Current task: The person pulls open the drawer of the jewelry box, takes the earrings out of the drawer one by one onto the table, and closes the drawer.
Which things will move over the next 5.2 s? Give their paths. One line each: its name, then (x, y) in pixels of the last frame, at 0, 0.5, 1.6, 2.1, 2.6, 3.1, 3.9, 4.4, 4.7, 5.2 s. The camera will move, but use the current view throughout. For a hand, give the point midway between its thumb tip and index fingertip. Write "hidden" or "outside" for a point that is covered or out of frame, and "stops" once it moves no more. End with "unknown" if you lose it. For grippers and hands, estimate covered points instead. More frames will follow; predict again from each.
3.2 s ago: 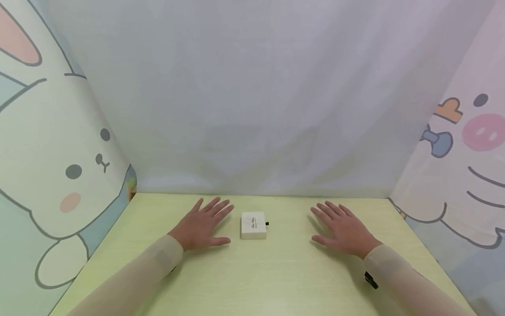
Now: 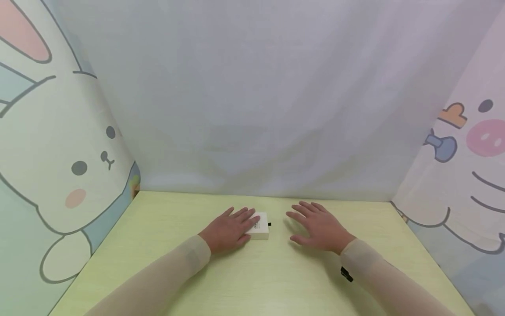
right hand: (291, 228) (284, 230) (270, 227) (270, 225) (271, 226) (272, 226) (274, 227) stops

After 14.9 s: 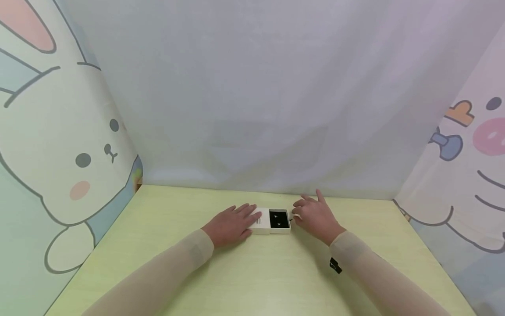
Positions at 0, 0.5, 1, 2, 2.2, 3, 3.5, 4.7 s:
right hand: (297, 219) (297, 218) (295, 219) (290, 218) (287, 218) (285, 219) (283, 219) (281, 219)

